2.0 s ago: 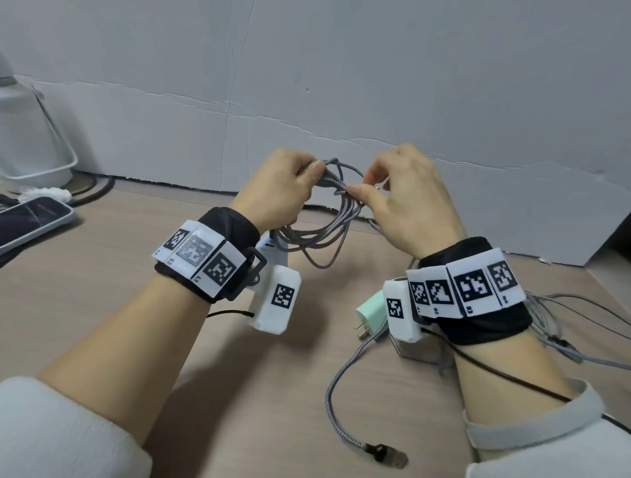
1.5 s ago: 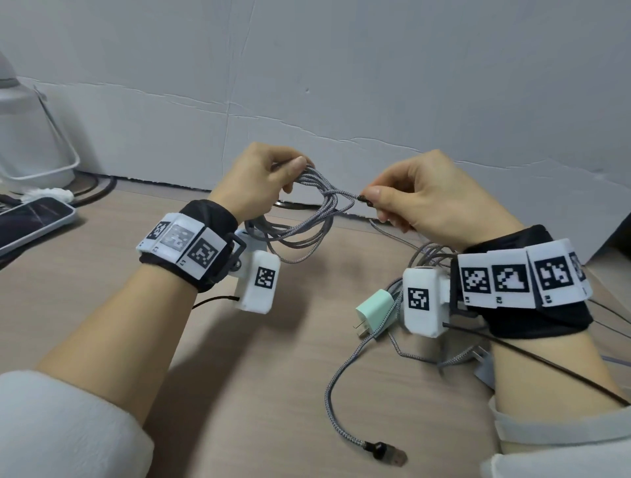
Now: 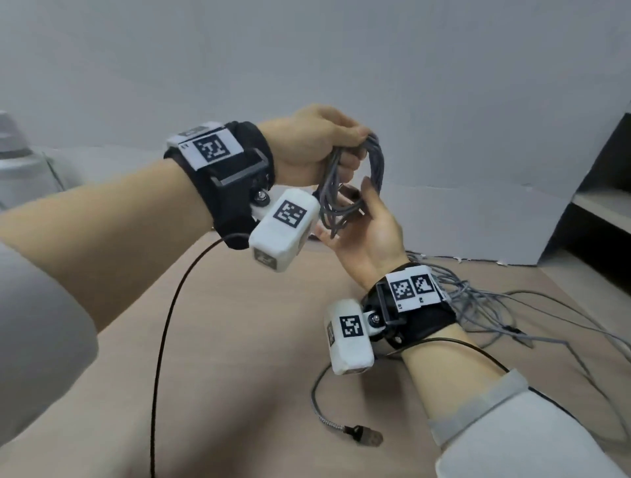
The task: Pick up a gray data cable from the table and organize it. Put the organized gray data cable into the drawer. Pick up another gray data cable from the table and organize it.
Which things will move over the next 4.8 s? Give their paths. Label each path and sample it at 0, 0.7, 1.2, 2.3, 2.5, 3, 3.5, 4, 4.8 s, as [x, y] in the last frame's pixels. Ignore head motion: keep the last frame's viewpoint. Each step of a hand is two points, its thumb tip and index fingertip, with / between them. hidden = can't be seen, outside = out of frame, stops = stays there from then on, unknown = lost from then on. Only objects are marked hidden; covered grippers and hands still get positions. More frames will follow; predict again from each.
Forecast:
coiled gray cable with blue charger: [352, 182] [535, 198] outside outside outside outside outside outside hidden
left hand: [362, 136]/[369, 143] [521, 134]/[546, 139] outside outside outside outside outside outside outside
right hand: [359, 181]/[337, 193] [554, 198]/[509, 222] outside outside outside outside outside outside outside

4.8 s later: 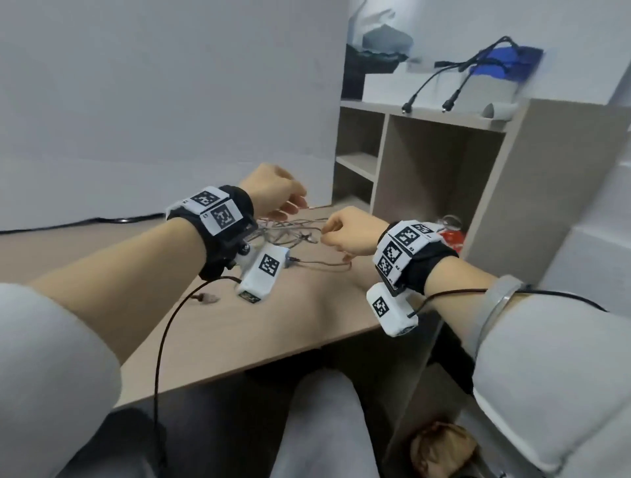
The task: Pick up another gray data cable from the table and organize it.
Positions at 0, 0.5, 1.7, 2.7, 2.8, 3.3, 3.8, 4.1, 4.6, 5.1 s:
tangled gray cables with green and blue chargers: [291, 235] [291, 235] [191, 178] [229, 189] [233, 191] [222, 193] [219, 195] [223, 196] [209, 195] [205, 193]
left hand: [300, 190]/[301, 196] [241, 228]/[236, 201] [162, 108]/[177, 114] [138, 124]/[149, 123] [143, 135]/[153, 136] [192, 163]/[190, 166] [115, 98]/[123, 107] [86, 123]/[95, 118] [176, 133]/[175, 117] [93, 85]/[112, 99]
right hand: [322, 239]/[324, 242] [259, 260]/[262, 229] [278, 199]/[260, 204] [251, 146]/[259, 139] [255, 138]/[257, 135] [220, 99]/[230, 124] [239, 183]/[245, 184] [249, 175]/[257, 184] [213, 117]/[211, 134] [280, 145]/[271, 149]

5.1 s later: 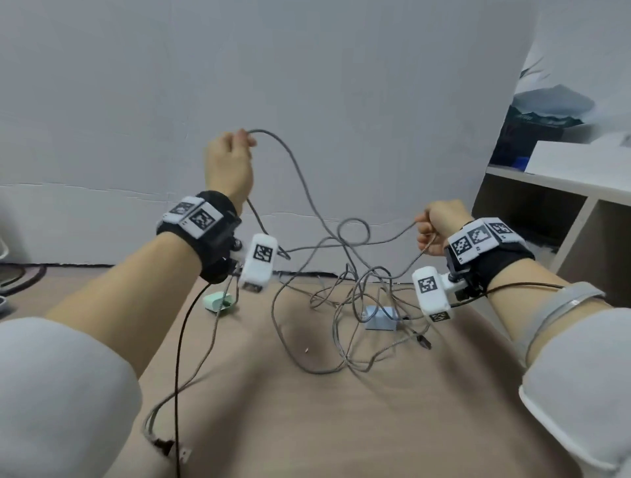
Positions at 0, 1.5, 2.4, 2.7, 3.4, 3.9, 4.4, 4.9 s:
tangled gray cables with green and blue chargers: [353, 286] [329, 304] [342, 309] [348, 299] [344, 295] [375, 281] [360, 273] [359, 269]
left hand: [239, 132]/[255, 149] [311, 221]/[324, 218] [171, 145]/[190, 167] [195, 189]/[205, 201] [283, 154]/[283, 173] [206, 149]/[218, 164] [299, 215]/[314, 181] [337, 175]/[324, 199]
right hand: [428, 219]/[419, 223] [328, 224]/[337, 241] [375, 252]/[377, 249] [371, 211]/[371, 217] [331, 241]/[328, 242] [373, 250]/[367, 257] [356, 228]/[351, 237] [358, 233]/[352, 239]

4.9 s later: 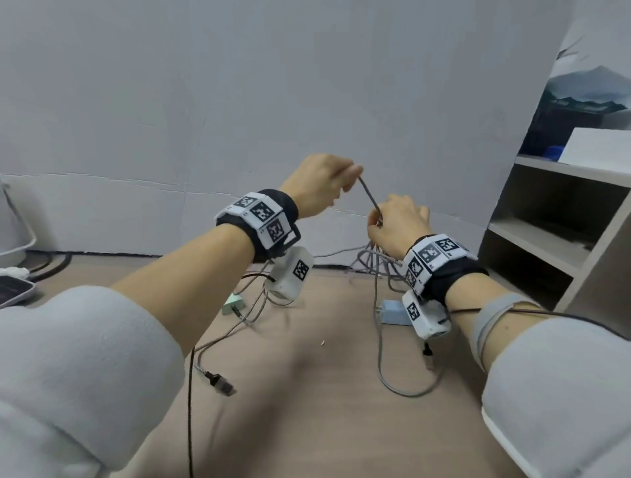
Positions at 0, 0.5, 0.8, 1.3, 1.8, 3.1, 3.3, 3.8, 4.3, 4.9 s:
tangled gray cables with green and blue chargers: [379, 262] [395, 270] [388, 274] [368, 252] [391, 266] [435, 266] [437, 270] [415, 277] [419, 281] [420, 279]
left hand: [357, 164]/[343, 189] [240, 141]/[255, 165] [278, 202]/[295, 181] [357, 186]/[346, 200] [322, 142]/[319, 168] [278, 212]/[272, 215] [263, 209]/[250, 231] [303, 160]/[315, 166] [328, 187]/[321, 205] [393, 229]/[378, 247]
right hand: [377, 225]/[371, 231] [381, 227]/[393, 249] [377, 224]/[389, 244] [359, 203]/[354, 213] [377, 238]/[374, 241] [442, 223]/[436, 225] [446, 231]/[444, 225] [420, 245]/[416, 239] [425, 246]/[411, 241] [410, 260]/[408, 264]

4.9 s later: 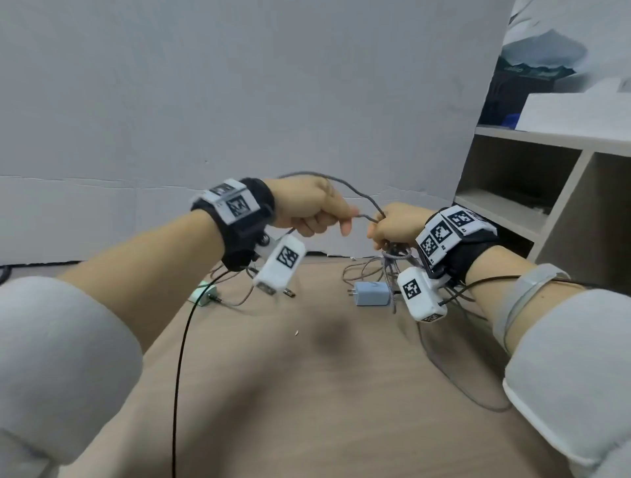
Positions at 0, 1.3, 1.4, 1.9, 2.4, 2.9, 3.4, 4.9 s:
tangled gray cables with green and blue chargers: [388, 258] [376, 235] [368, 234] [345, 242] [317, 275] [296, 270] [291, 261] [291, 251]
left hand: [357, 210]/[343, 230] [282, 203]/[267, 223] [285, 217]/[276, 235] [345, 213]/[336, 220] [308, 234]/[304, 246] [303, 251]/[290, 261] [287, 241]/[291, 243] [287, 223]/[278, 233]
right hand: [378, 240]/[377, 244] [358, 195]/[360, 204] [355, 185]/[350, 195] [341, 194]/[347, 205] [292, 235]/[283, 207] [340, 245]/[358, 224] [278, 214]/[270, 221] [315, 225]/[291, 227]

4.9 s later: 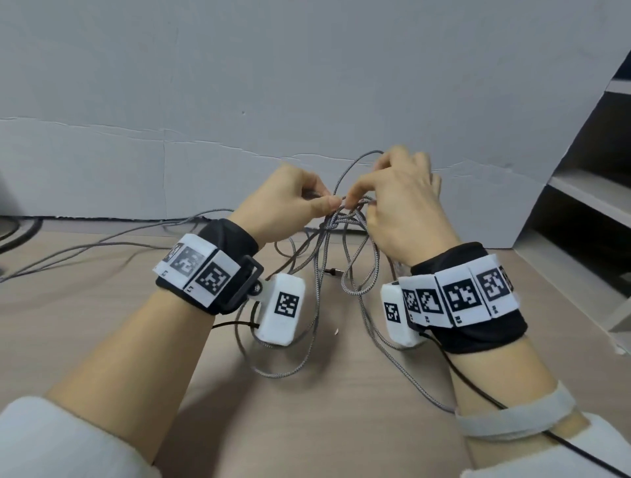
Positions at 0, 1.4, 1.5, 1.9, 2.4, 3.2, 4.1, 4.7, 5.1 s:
tangled gray cables with green and blue chargers: [340, 235] [341, 245] [338, 244] [341, 231] [346, 233] [349, 210] [356, 239] [365, 243] [372, 253]
left hand: [338, 199]/[326, 211] [333, 221]/[344, 208] [335, 216]/[340, 200] [312, 212]/[318, 194] [330, 197]/[337, 191] [306, 175]/[306, 197] [328, 177]/[312, 201] [343, 182]/[346, 175] [375, 217]/[371, 216]
right hand: [374, 205]/[343, 205] [339, 219]/[354, 232] [340, 215]/[360, 231] [388, 192]/[384, 193] [331, 201]/[344, 198] [366, 177]/[367, 156] [360, 182]/[362, 185] [374, 176]/[370, 180] [378, 185]/[373, 177]

